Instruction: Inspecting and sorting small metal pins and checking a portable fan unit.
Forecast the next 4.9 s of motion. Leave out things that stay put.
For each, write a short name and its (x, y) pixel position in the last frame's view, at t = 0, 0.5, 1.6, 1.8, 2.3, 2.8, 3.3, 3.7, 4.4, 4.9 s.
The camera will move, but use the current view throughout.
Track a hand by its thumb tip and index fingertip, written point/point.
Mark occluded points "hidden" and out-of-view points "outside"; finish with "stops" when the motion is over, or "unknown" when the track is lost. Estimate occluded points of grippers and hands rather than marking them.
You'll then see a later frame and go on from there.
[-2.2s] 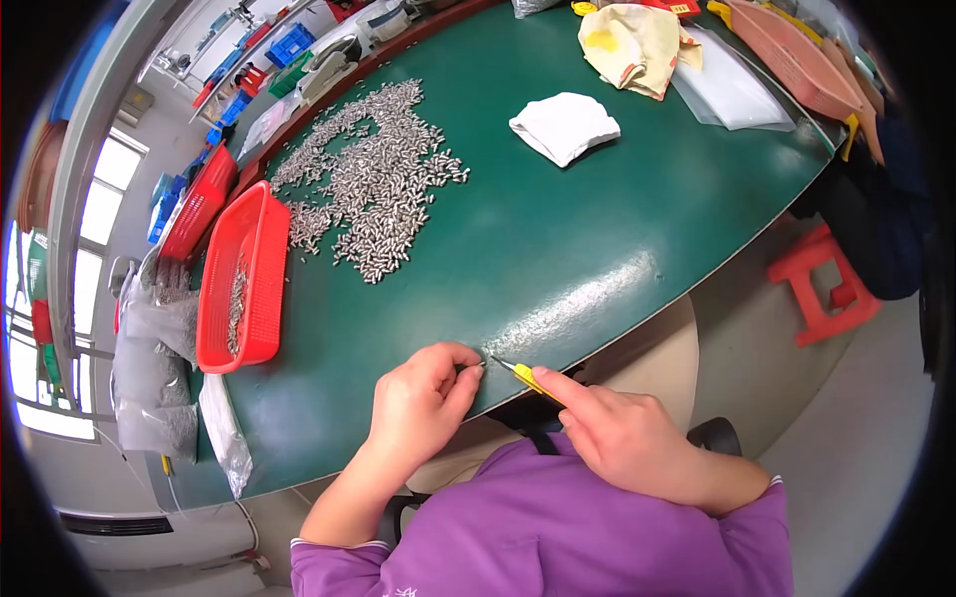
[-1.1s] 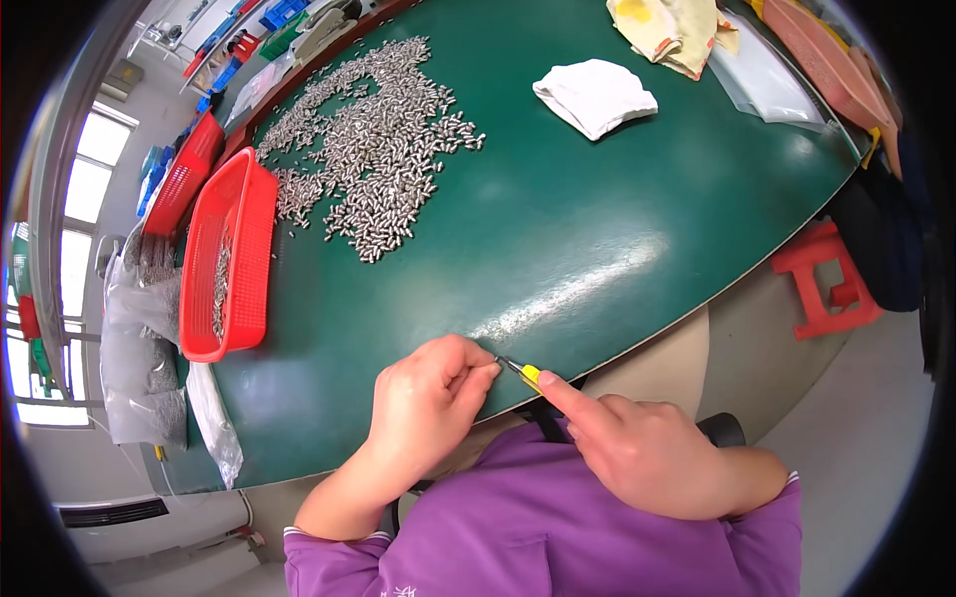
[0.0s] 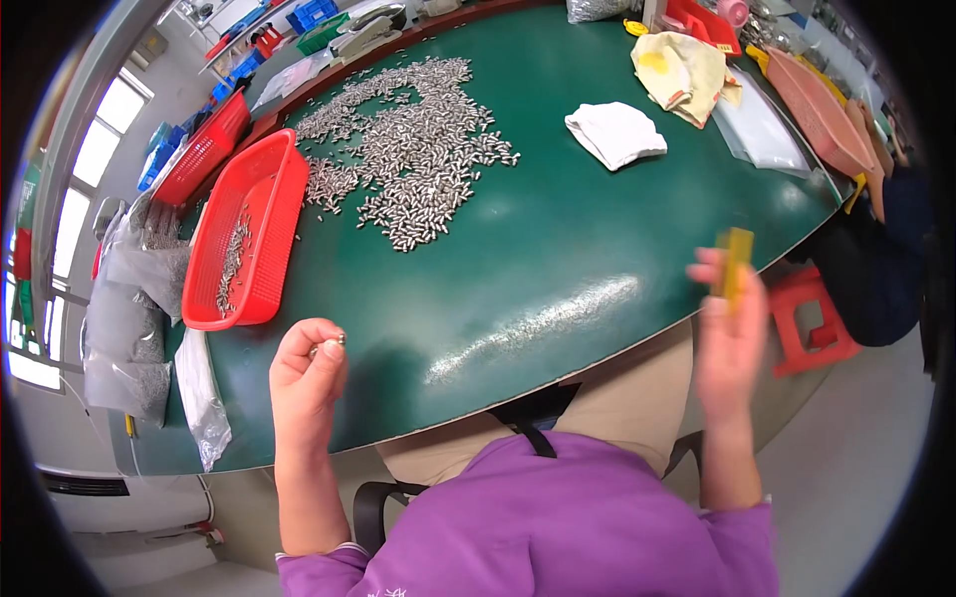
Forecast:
yellow utility knife: (733, 266) (722, 267) (616, 227) (616, 227) (616, 227) (616, 227) (616, 227) (633, 232) (660, 240) (587, 387)
handful of small metal pins: (320, 348) (428, 276) (416, 289) (414, 296) (424, 275) (426, 274) (425, 272) hidden hidden hidden
small silver metal pin: hidden hidden hidden hidden hidden hidden hidden hidden (475, 350) (497, 360)
left hand: (336, 340)/(337, 334) (422, 274)/(433, 279) (409, 263)/(429, 263) (414, 270)/(432, 272) (419, 269)/(436, 274) (424, 273)/(443, 274) (425, 268)/(433, 264) (221, 218)/(236, 215) (467, 357)/(461, 346) (490, 369)/(488, 355)
right hand: (719, 298)/(721, 257) (728, 289)/(728, 248) (449, 248)/(445, 242) (436, 260)/(426, 252) (458, 218)/(441, 205) (440, 260)/(426, 247) (443, 263)/(419, 244) (501, 187)/(487, 167) (667, 263)/(668, 244) (596, 416)/(587, 360)

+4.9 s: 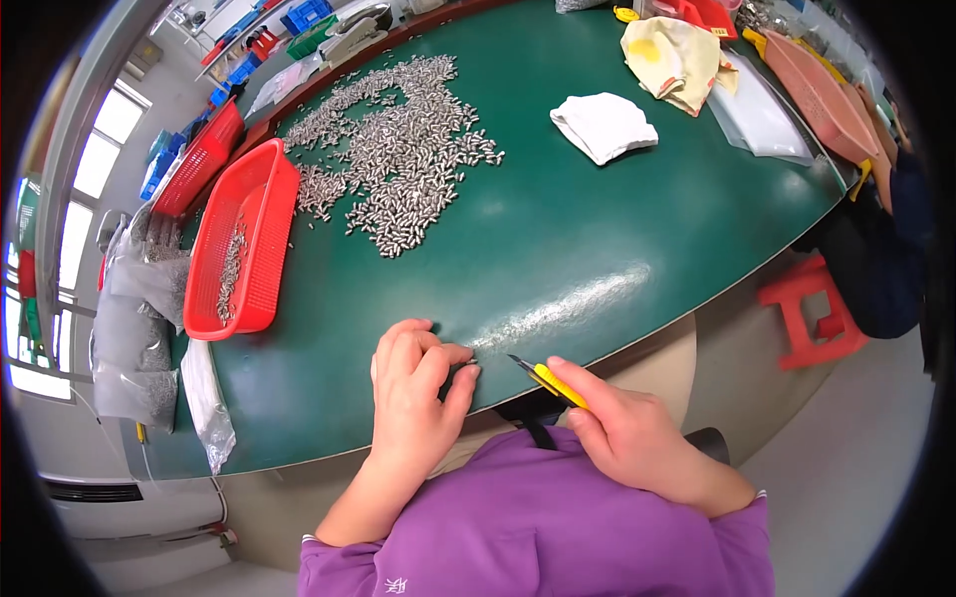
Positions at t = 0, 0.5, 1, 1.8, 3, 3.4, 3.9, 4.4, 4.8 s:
yellow utility knife: (560, 387) (519, 386) (510, 387) (619, 272) (620, 210) stops
small silver metal pin: (472, 361) (472, 365) (473, 369) (419, 364) hidden hidden hidden hidden hidden
left hand: (466, 370)/(462, 357) (461, 375)/(460, 367) (464, 376)/(460, 373) (415, 369)/(404, 365) (355, 277)/(351, 268) (367, 279)/(360, 269) (345, 267)/(350, 258) (339, 272)/(341, 265) (351, 281)/(366, 270)
right hand: (573, 414)/(559, 359) (546, 427)/(519, 376) (542, 433)/(512, 377) (638, 299)/(622, 246) (517, 370)/(472, 367) (514, 269)/(485, 261) (448, 231)/(437, 223) stops

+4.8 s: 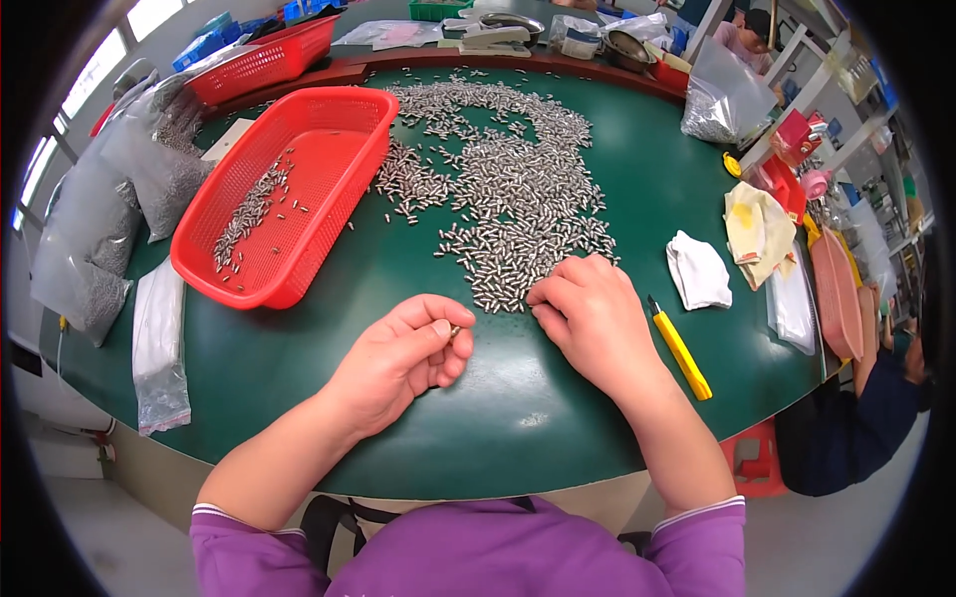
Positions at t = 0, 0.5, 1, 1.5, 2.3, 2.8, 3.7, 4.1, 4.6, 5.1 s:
yellow utility knife: (681, 351) (681, 351) (681, 351) (681, 351) (681, 351) (692, 384) (550, 478) (543, 479) (563, 483) (663, 314)
small silver metal pin: hidden (490, 351) (490, 362) (468, 347) (453, 324) (495, 414) (505, 444) (505, 447) (518, 450) hidden
left hand: (444, 324)/(465, 318) (461, 344)/(482, 342) (481, 359)/(486, 359) (461, 340)/(478, 357) (450, 332)/(446, 321) (489, 419)/(487, 405) (492, 448)/(485, 445) (494, 450)/(484, 452) (508, 452)/(495, 445) (452, 295)/(447, 301)
right hand: (544, 309)/(543, 302) (507, 352)/(495, 339) (493, 364)/(477, 335) (522, 329)/(507, 303) (602, 297)/(597, 273) (696, 412)/(707, 390) (561, 525)/(566, 478) (554, 528)/(559, 478) (589, 515)/(582, 466) (649, 361)/(649, 331)

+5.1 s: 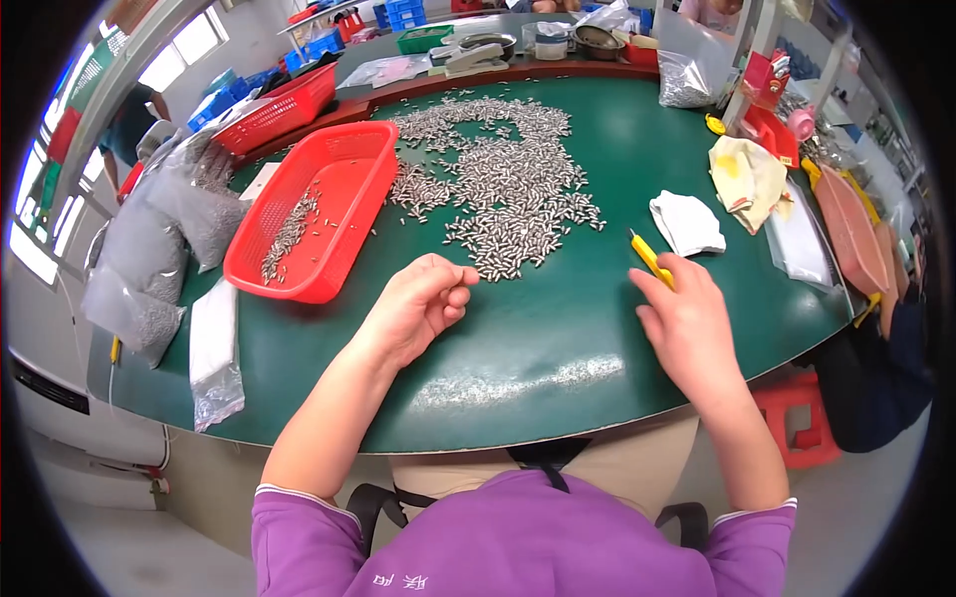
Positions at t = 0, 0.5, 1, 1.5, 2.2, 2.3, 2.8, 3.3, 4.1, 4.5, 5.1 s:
handful of small metal pins: hidden hidden hidden (490, 307) (490, 304) (490, 303) (489, 301) (473, 314) (474, 309) (490, 306) (477, 322)
left hand: (459, 268)/(456, 274) (473, 278)/(480, 275) (491, 308)/(501, 309) (487, 303)/(500, 312) (486, 303)/(495, 303) (489, 305)/(494, 309) (485, 297)/(500, 310) (471, 285)/(502, 299) (493, 306)/(498, 307) (487, 300)/(502, 310) (475, 292)/(501, 304)
right hand: (649, 309)/(640, 278) (539, 280)/(533, 271) (514, 308)/(510, 292) (529, 282)/(522, 267) (514, 301)/(513, 290) (506, 309)/(505, 298) (522, 280)/(511, 267) (557, 269)/(555, 261) (509, 307)/(492, 272) (537, 257)/(525, 233) (553, 278)/(552, 267)

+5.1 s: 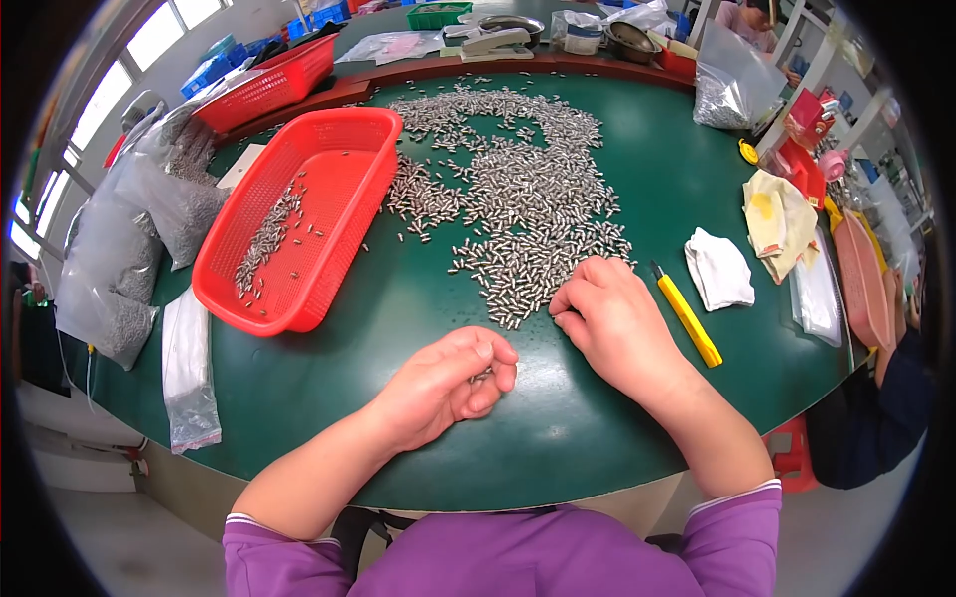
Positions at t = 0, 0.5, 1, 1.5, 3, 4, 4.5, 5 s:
handful of small metal pins: (482, 375) (484, 362) (501, 357) (479, 367) (485, 372) (476, 358) stops
left hand: (482, 340)/(511, 354) (502, 359)/(512, 361) (500, 355)/(512, 363) (475, 343)/(510, 351) (488, 347)/(506, 364) (502, 360)/(503, 352) (505, 366)/(509, 358) (494, 352)/(500, 361)
right hand: (568, 320)/(570, 309) (525, 357)/(519, 348) (546, 316)/(539, 304) (544, 331)/(543, 315) (556, 300)/(546, 278) (518, 364)/(515, 347) stops

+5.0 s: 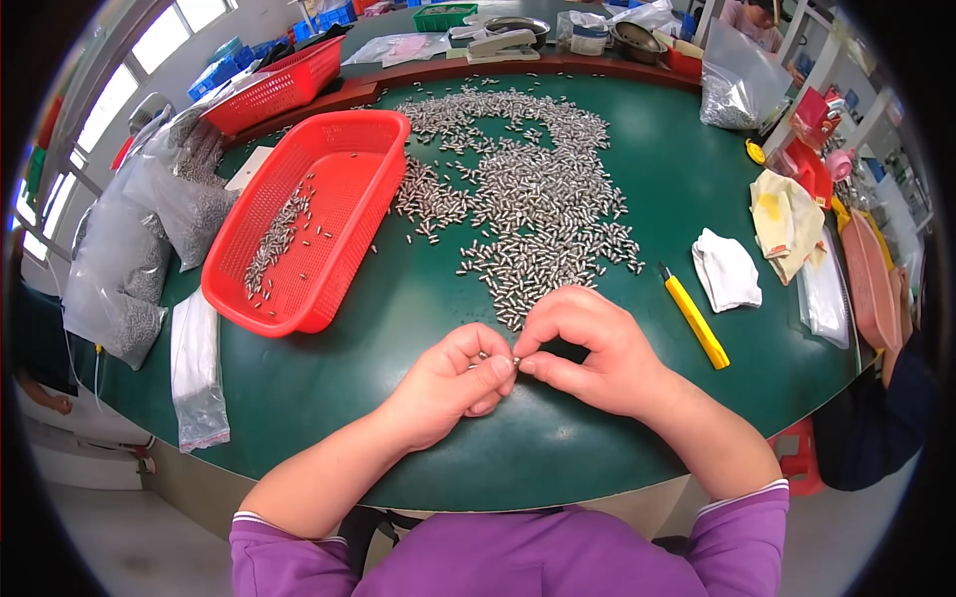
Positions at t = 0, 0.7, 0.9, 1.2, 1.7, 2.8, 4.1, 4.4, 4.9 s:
handful of small metal pins: (478, 360) (506, 359) (490, 372) (488, 369) (486, 355) (506, 361) (484, 365) (507, 355) (506, 353)
left hand: (501, 354)/(507, 362) (502, 353)/(517, 363) (489, 340)/(517, 360) (485, 331)/(514, 355) (505, 358)/(513, 352) (501, 356)/(518, 365) (506, 359)/(516, 361) (503, 354)/(519, 362) (499, 345)/(520, 360)
right hand: (531, 364)/(524, 349) (546, 323)/(542, 313) (565, 300)/(558, 290) (556, 320)/(555, 310) (528, 363)/(526, 346) (549, 322)/(535, 292) (523, 363)/(517, 351) (537, 329)/(537, 321) (536, 336)/(526, 322)

